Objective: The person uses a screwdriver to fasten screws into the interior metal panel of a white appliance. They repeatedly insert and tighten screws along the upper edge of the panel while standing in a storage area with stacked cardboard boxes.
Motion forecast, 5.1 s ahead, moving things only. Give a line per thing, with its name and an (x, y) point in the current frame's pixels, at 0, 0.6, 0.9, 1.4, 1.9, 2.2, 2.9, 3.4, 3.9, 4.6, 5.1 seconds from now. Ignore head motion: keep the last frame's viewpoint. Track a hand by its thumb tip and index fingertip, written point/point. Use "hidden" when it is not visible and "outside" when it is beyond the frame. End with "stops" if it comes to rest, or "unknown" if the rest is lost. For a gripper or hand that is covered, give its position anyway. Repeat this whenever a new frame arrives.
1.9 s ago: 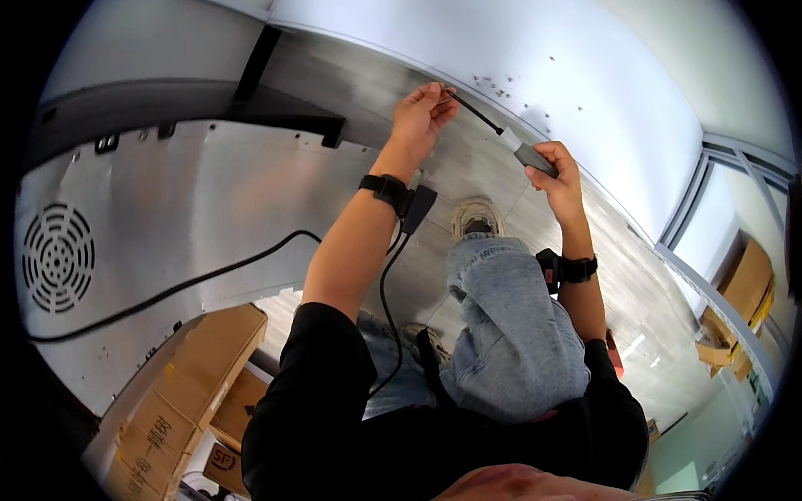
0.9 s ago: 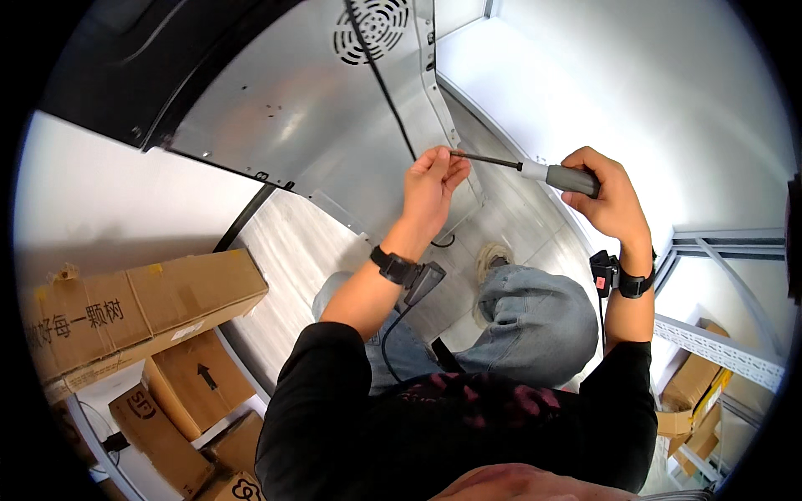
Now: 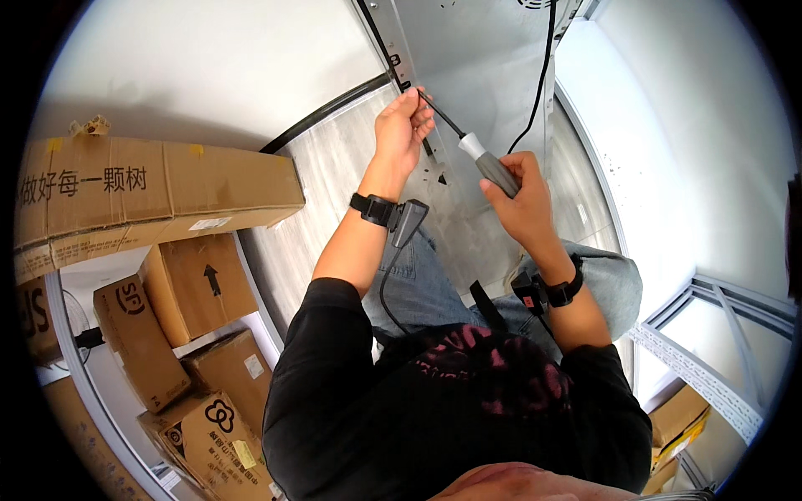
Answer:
gray-handled screwdriver: (475, 149) (453, 143) (450, 143) (448, 142) (440, 144) (448, 141) stops
small metal screw: (417, 89) (406, 77) stops
left hand: (412, 91)/(423, 92) (403, 81)/(412, 80) (402, 81)/(412, 79) (399, 82)/(413, 80) (411, 92)/(426, 98) (424, 99)/(442, 109) (431, 119)/(452, 117) (441, 127)/(456, 116) (443, 123)/(455, 112) (440, 128)/(454, 113) (427, 115)/(448, 116)
right hand: (487, 183)/(504, 164) (457, 182)/(482, 162) (454, 183)/(478, 164) (453, 185)/(479, 159) (446, 190)/(469, 167) (454, 179)/(470, 169) (456, 175)/(458, 184) (451, 181)/(463, 172) (458, 169)/(464, 177) (459, 173)/(461, 182) (453, 177)/(465, 168)

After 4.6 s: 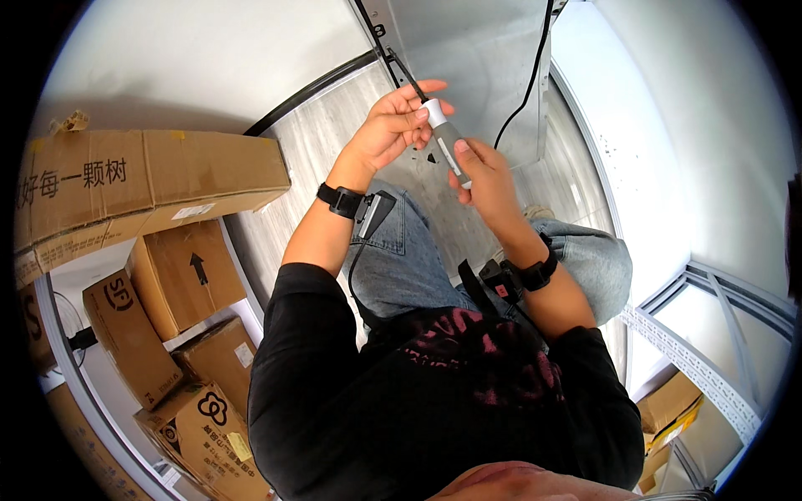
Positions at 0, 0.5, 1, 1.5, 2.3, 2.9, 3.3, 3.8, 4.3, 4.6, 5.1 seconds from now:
gray-handled screwdriver: (436, 116) (434, 117) (429, 115) (435, 109) (438, 108) (474, 125) (631, 145) (639, 179) (634, 183) (629, 178) (592, 148)
small metal screw: hidden hidden hidden hidden hidden hidden hidden hidden (589, 138) (588, 134) (552, 108)
left hand: (427, 102)/(443, 87) (413, 88)/(437, 90) (413, 84)/(430, 91) (413, 74)/(432, 84) (410, 74)/(431, 72) (443, 91)/(453, 100) (571, 144)/(574, 150) (593, 145)/(591, 140) (591, 141)/(587, 137) (590, 135)/(587, 136) (546, 104)/(551, 108)
right hand: (448, 150)/(450, 160) (441, 154)/(455, 145) (441, 164)/(468, 135) (450, 149)/(469, 133) (471, 137)/(457, 154) (491, 157)/(501, 139) (652, 166)/(649, 148) (643, 193)/(644, 187) (637, 197)/(637, 191) (632, 191)/(633, 185) (603, 164)/(601, 152)

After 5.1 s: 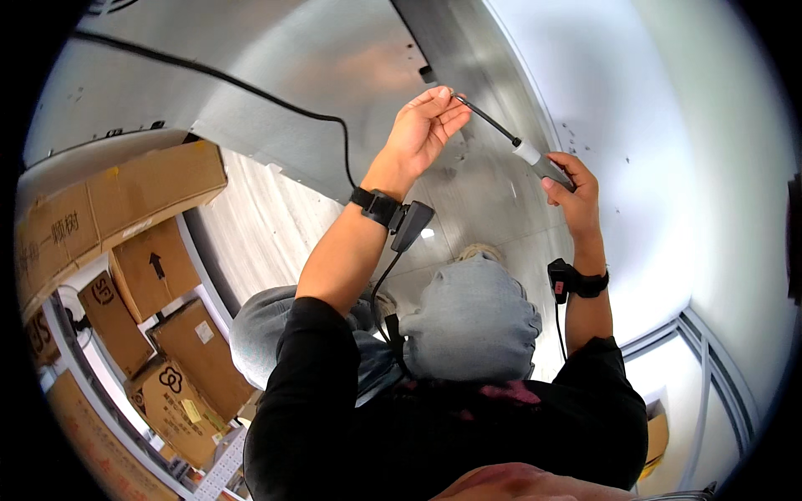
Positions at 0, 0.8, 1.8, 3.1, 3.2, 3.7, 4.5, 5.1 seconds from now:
gray-handled screwdriver: (530, 154) (518, 75) (446, 70) (432, 60) (435, 55) (430, 57) (436, 48) (420, 49)
small metal screw: (454, 94) (400, 12) outside outside stops
left hand: (443, 90)/(453, 94) (387, 16)/(401, 19) outside stops
right hand: (545, 181)/(548, 160) (548, 117)/(563, 87) (458, 121)/(488, 100) (431, 116)/(465, 92) (446, 106)/(478, 82) (442, 111)/(487, 91) (460, 104)/(494, 92) (434, 108)/(482, 98)

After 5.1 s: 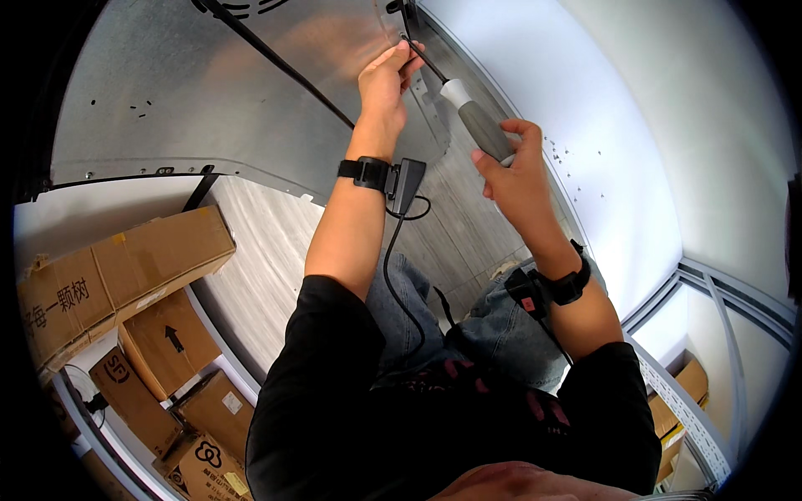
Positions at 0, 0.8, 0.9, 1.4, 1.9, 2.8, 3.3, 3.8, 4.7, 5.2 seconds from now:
gray-handled screwdriver: (457, 95) (461, 91) (459, 94) (455, 96) (452, 97) (452, 97) (451, 97) (450, 96) (500, 80) (522, 67)
left hand: (405, 43)/(416, 45) (403, 43)/(413, 45) (402, 43)/(413, 45) (401, 43)/(412, 43) (398, 44)/(410, 43) (398, 44)/(411, 43) (396, 44)/(409, 43) (396, 45)/(409, 43) (399, 51)/(409, 50) (418, 61)/(424, 62)
right hand: (480, 137)/(502, 126) (499, 122)/(495, 140) (495, 122)/(493, 138) (488, 126)/(492, 135) (483, 127)/(477, 139) (484, 123)/(472, 140) (481, 118)/(471, 140) (486, 111)/(464, 140) (537, 107)/(506, 131) (553, 98)/(525, 116)

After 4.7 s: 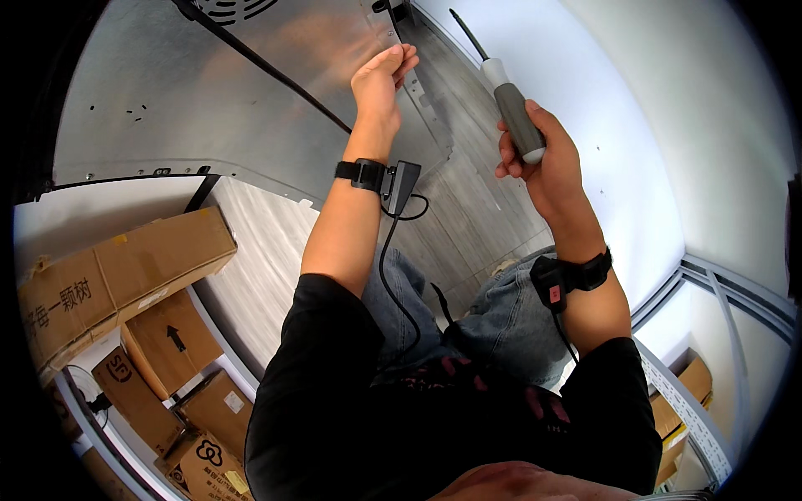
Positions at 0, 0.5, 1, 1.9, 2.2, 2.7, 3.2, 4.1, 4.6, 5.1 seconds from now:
gray-handled screwdriver: (496, 75) (518, 62) (621, 131) (590, 190) (574, 179) (527, 147) (470, 134) (332, 216) (310, 221) (302, 223)
small metal screw: hidden hidden hidden (537, 133) (521, 123) (444, 117) (349, 157) (263, 176) (255, 160) (251, 161)
left hand: (395, 49)/(406, 48) (414, 59)/(421, 60) (510, 136)/(508, 129) (532, 133)/(530, 131) (513, 123)/(517, 126) (436, 119)/(447, 118) (340, 155)/(355, 151) (267, 174)/(279, 170) (260, 161)/(271, 152) (254, 162)/(266, 153)
right hand: (533, 102)/(503, 127) (549, 93)/(522, 111) (632, 160)/(629, 158) (594, 213)/(596, 212) (584, 201)/(587, 194) (545, 164)/(546, 150) (508, 147)/(503, 121) (357, 254)/(361, 220) (326, 263)/(335, 238) (318, 267)/(327, 240)

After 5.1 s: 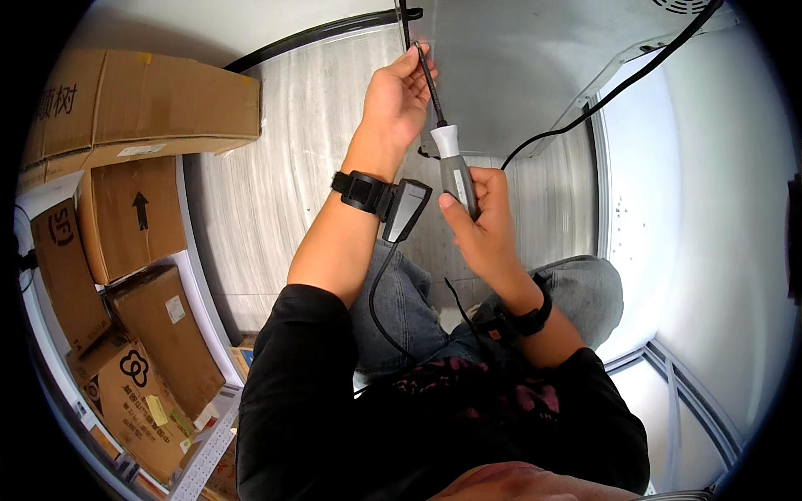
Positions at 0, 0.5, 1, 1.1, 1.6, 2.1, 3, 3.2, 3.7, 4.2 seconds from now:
left hand: (408, 47)/(426, 48) (406, 49)/(426, 50) (409, 53)/(431, 55) (409, 53)/(431, 55) (411, 57)/(436, 59) (417, 59)/(444, 67) (416, 61)/(442, 62) (414, 59)/(440, 63) (410, 57)/(438, 59) (410, 55)/(437, 54)
right hand: (444, 200)/(462, 176) (458, 181)/(449, 172) (461, 171)/(447, 181) (469, 170)/(449, 183) (472, 169)/(443, 180) (461, 163)/(440, 172) (455, 158)/(432, 167) (449, 163)/(433, 173) (463, 155)/(439, 172) (469, 155)/(435, 173)

